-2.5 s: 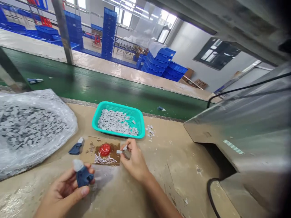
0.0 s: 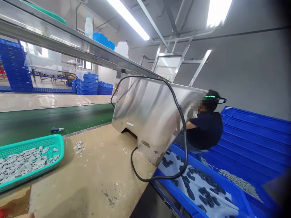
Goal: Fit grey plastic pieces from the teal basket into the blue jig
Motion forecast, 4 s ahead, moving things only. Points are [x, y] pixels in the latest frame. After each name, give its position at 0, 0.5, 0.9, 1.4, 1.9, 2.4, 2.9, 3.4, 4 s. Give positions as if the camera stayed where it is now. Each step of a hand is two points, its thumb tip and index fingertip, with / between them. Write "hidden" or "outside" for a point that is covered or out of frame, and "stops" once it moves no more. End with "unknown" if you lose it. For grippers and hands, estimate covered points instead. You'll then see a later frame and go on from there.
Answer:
small grey plastic piece: hidden hidden hidden hidden hidden outside outside outside [6, 208]

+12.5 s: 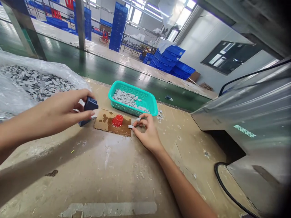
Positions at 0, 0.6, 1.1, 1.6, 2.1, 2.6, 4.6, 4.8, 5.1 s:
blue jig with grey tip: [89, 110] [103, 114] [102, 109] [105, 123] [118, 130] [113, 137] [95, 37] stops
blue jig with grey tip: [169, 98] [169, 98] [169, 98] [169, 98] [169, 98] [169, 98] [169, 98] [169, 98] [123, 67]
small grey plastic piece: [130, 127] [131, 124] [133, 123] [131, 125] [124, 130] [123, 140] hidden hidden hidden
left hand: [94, 110]/[94, 104] [106, 118]/[107, 116] [112, 121]/[108, 116] [113, 127]/[115, 120] [119, 134]/[125, 122] [119, 140]/[121, 137] unknown
right hand: [135, 128]/[141, 119] [135, 126]/[139, 118] [136, 124]/[140, 119] [135, 124]/[143, 118] [127, 132]/[141, 122] [123, 141]/[135, 127] unknown

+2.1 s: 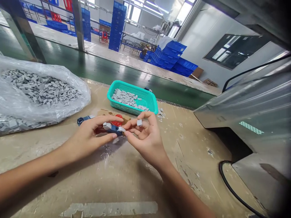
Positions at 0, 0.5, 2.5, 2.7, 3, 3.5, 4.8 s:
blue jig with grey tip: [114, 129] [109, 136] [90, 35] stops
blue jig with grey tip: [148, 90] [148, 90] [148, 90] [148, 90] [122, 64] [134, 83] [129, 112]
small grey plastic piece: [122, 129] [121, 139] hidden hidden hidden hidden hidden
small grey plastic piece: hidden hidden hidden hidden hidden [148, 86] [144, 114]
left hand: [117, 134]/[123, 121] [117, 139]/[119, 136] unknown
right hand: [125, 131]/[140, 121] [121, 140]/[133, 126] unknown

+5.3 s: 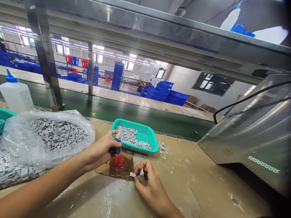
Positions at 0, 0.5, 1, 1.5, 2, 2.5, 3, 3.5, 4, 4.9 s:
blue jig with grey tip: [116, 145] [121, 142] [124, 144] [122, 140] [126, 145] [130, 154] [133, 159] [133, 166] [139, 140] [115, 107]
blue jig with grey tip: [196, 133] [196, 133] [196, 133] [196, 133] [196, 133] [196, 133] [196, 133] [196, 133] [196, 133] [146, 121]
small grey plastic piece: [133, 174] [134, 172] [134, 171] [134, 173] [135, 173] [140, 150] [138, 156] [138, 162] hidden hidden
left hand: [122, 143]/[121, 134] [129, 145]/[127, 137] [128, 144]/[130, 135] [126, 144]/[127, 134] [131, 148]/[129, 141] [135, 161]/[135, 147] [137, 165]/[140, 156] [140, 169]/[136, 159] [135, 133]/[140, 138] [147, 123]/[146, 122]
right hand: [139, 176]/[138, 172] [139, 173]/[137, 170] [141, 173]/[139, 168] [142, 176]/[138, 172] [143, 175]/[143, 169] [142, 151]/[154, 138] [141, 158]/[151, 136] [139, 168]/[144, 139] [143, 150]/[161, 130] [156, 139]/[153, 125]

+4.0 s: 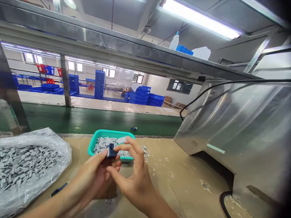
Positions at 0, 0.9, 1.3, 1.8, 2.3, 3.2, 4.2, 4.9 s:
blue jig with grey tip: [111, 152] [88, 121] [88, 121] [88, 121] [88, 121] hidden hidden hidden
blue jig with grey tip: [134, 129] [126, 128] [119, 120] [100, 156] [93, 198] [85, 140] [97, 156] [93, 162]
small grey plastic piece: hidden [132, 142] [137, 141] [117, 161] [116, 168] [114, 177] [113, 152] hidden
left hand: [108, 146]/[115, 149] [128, 129]/[127, 127] [123, 127]/[125, 123] [119, 163]/[118, 145] [111, 180]/[127, 168] [97, 141]/[100, 133] [108, 160]/[109, 145] [110, 165]/[112, 158]
right hand: [117, 162]/[128, 140] [135, 144]/[131, 132] [138, 143]/[141, 127] [121, 162]/[131, 137] [116, 172]/[131, 153] [117, 175]/[120, 161] [116, 151]/[129, 136] [110, 159]/[120, 142]

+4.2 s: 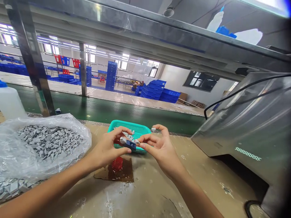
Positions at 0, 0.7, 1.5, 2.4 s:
blue jig with grey tip: [129, 144] [129, 149] [107, 108] [95, 116]
left hand: [131, 149]/[132, 136] [135, 154]/[136, 148] [110, 108]/[110, 109] [135, 160]/[132, 157]
right hand: [142, 141]/[154, 129] [135, 149]/[143, 133] [143, 141]/[133, 123] [139, 158]/[140, 141]

